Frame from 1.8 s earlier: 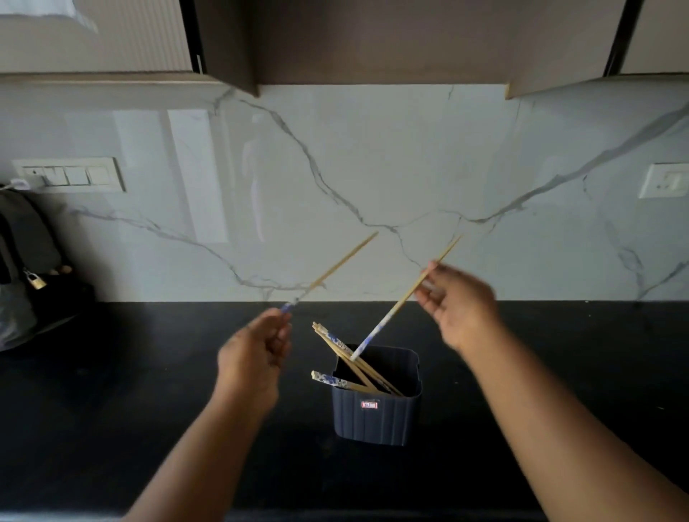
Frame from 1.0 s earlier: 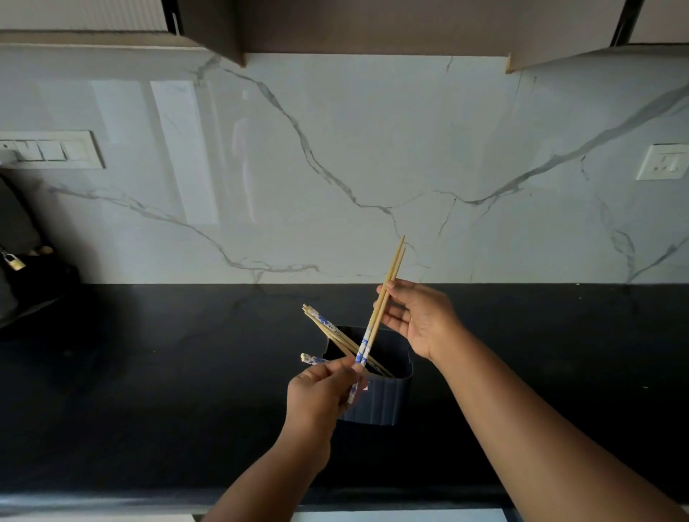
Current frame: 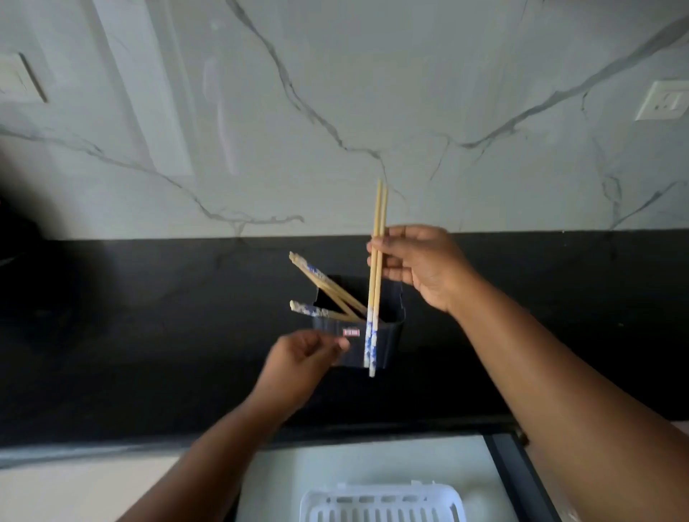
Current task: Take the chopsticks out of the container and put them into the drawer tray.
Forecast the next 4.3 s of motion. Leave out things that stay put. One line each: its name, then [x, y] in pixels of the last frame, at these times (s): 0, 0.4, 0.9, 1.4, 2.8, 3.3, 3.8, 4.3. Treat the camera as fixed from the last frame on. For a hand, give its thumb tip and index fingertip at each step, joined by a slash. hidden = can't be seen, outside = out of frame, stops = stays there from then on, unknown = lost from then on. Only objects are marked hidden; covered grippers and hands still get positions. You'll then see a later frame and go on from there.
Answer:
pair of blue-patterned wooden chopsticks: [376, 278] [371, 483] [374, 521] outside hidden hidden hidden hidden
pair of blue-patterned wooden chopsticks: [332, 314] [332, 314] [332, 314] [332, 314] [331, 317] [327, 309] [342, 242] [359, 247]
left hand: [344, 344]/[341, 359] [295, 381]/[284, 361] [297, 387]/[279, 352] [297, 386]/[278, 352] [307, 317]/[295, 310] [305, 293]/[311, 296] [277, 254]/[277, 251] [338, 331]/[338, 321]
right hand: [373, 244]/[373, 240] [352, 480]/[348, 470] [365, 521]/[362, 521] outside [344, 305]/[338, 300] [335, 315]/[326, 310] [375, 251]/[373, 267] [356, 224]/[354, 228]

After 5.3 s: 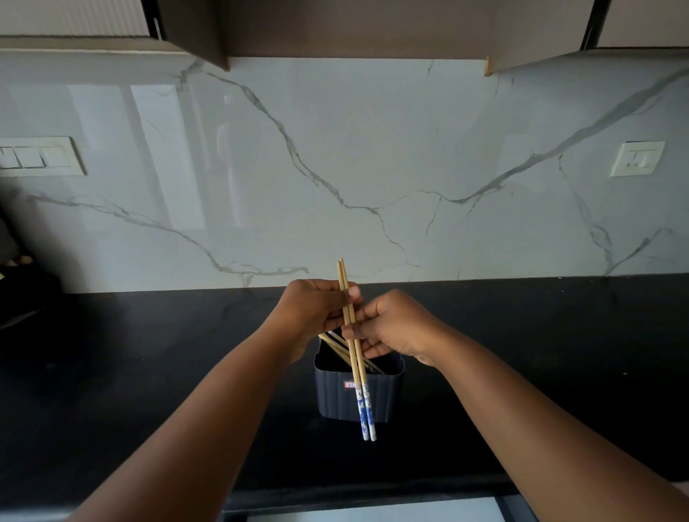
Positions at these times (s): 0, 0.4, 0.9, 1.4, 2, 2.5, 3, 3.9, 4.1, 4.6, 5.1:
pair of blue-patterned wooden chopsticks: [355, 350] [358, 361] outside outside outside outside hidden hidden hidden hidden hidden
pair of blue-patterned wooden chopsticks: hidden hidden [333, 346] [333, 346] [333, 346] [333, 346] [333, 346] [336, 342] [334, 332] [350, 264] [338, 305]
left hand: [358, 292]/[360, 293] [358, 301]/[361, 305] [297, 362]/[292, 377] [302, 434]/[276, 402] [302, 431]/[276, 400] [302, 431]/[277, 400] [302, 435]/[277, 402] [303, 433]/[276, 400] [302, 434]/[275, 399] [299, 298]/[297, 289] [344, 322]/[350, 309]
right hand: [341, 335]/[342, 332] [346, 348]/[347, 345] outside outside outside outside [353, 457]/[349, 461] [340, 345]/[343, 348] [337, 334]/[345, 343] [346, 255]/[347, 259] [333, 289]/[337, 289]

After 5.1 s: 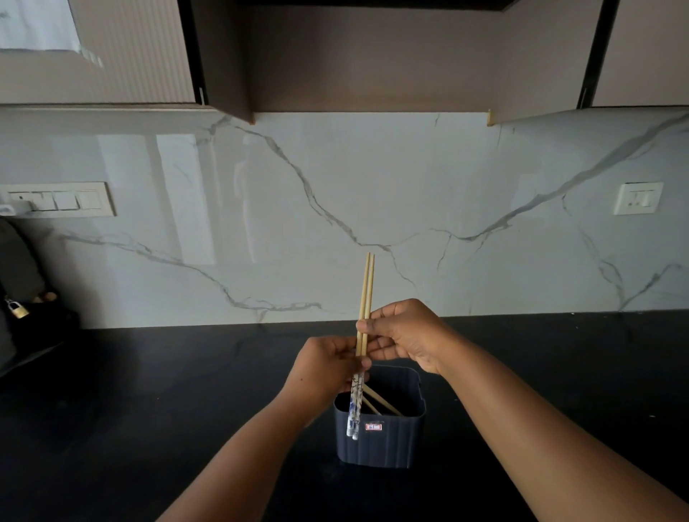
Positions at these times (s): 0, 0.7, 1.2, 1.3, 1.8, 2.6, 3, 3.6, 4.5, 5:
pair of blue-patterned wooden chopsticks: [362, 344] [364, 383] [369, 388] [375, 414] outside outside hidden hidden hidden hidden
pair of blue-patterned wooden chopsticks: [377, 399] [377, 399] [377, 399] [377, 399] [377, 399] [377, 399] [377, 399] [361, 375] [385, 311] [374, 342]
left hand: [369, 362]/[374, 349] [371, 406]/[374, 393] [369, 398]/[366, 390] [343, 393]/[334, 378] [312, 482]/[288, 442] [312, 483]/[290, 442] [312, 484]/[289, 443] [312, 481]/[285, 438] [295, 396]/[291, 387] [366, 353]/[370, 349]
right hand: [357, 329]/[360, 329] [358, 366]/[355, 358] [365, 377]/[363, 374] [369, 412]/[365, 405] outside outside outside [353, 393]/[361, 388] [371, 306]/[371, 308] [368, 317]/[371, 315]

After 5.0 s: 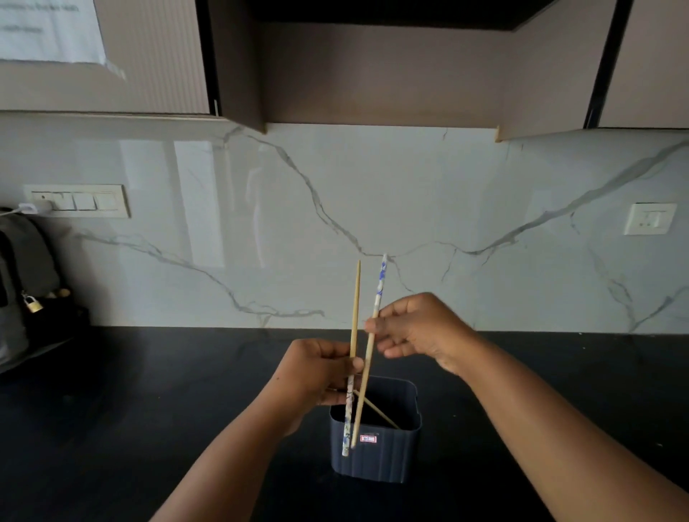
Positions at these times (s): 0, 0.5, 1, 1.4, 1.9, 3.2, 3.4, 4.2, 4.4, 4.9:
pair of blue-patterned wooden chopsticks: [361, 353] [357, 357] [364, 374] [361, 376] [369, 380] outside outside hidden hidden hidden
single blue-patterned wooden chopstick: [372, 406] [372, 406] [372, 406] [372, 406] [372, 406] [372, 406] [372, 406] [359, 397] [360, 395] [351, 355]
left hand: [361, 363]/[366, 359] [360, 346]/[370, 345] [369, 368]/[380, 368] [365, 369]/[372, 373] [373, 381]/[378, 383] [308, 495]/[289, 451] [307, 493]/[289, 451] [307, 494]/[288, 450] stops
right hand: [365, 328]/[368, 325] [376, 362]/[358, 355] [372, 367]/[368, 368] [374, 345]/[372, 337] [361, 350]/[363, 351] outside outside [359, 404]/[360, 410] [367, 401]/[367, 398] [350, 361]/[352, 363]

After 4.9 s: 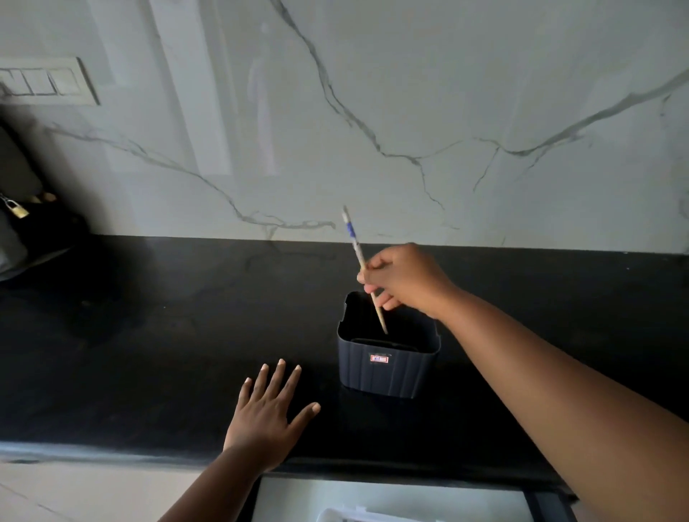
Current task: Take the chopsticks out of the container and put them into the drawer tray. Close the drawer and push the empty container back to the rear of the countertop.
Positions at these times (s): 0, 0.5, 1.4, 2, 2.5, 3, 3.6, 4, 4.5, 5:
kitchen drawer with black rim: [393, 504] [393, 504] [393, 504] [393, 504] [393, 504] outside outside outside [396, 516] [432, 491]
single blue-patterned wooden chopstick: [364, 270] [377, 262] outside outside hidden hidden hidden hidden hidden hidden
left hand: [312, 404]/[291, 359] [316, 400]/[294, 357] [315, 404]/[297, 362] [316, 404]/[296, 362] [309, 500]/[281, 431] outside outside outside/[307, 512] outside/[315, 480] [315, 292]/[320, 292]
right hand: [362, 278]/[365, 280] [384, 258]/[371, 250] outside outside outside outside outside outside outside/[466, 483] [467, 314]/[458, 330]

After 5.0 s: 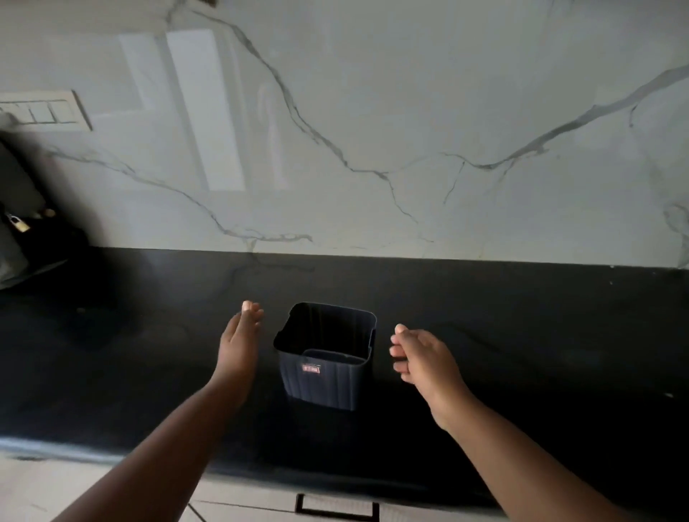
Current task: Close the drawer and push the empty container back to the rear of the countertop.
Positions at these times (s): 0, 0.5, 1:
left hand: [250, 303]/[263, 303] [294, 262]/[326, 282] [318, 259]/[316, 256]
right hand: [396, 326]/[388, 343] [373, 277]/[376, 285] [377, 257]/[382, 270]

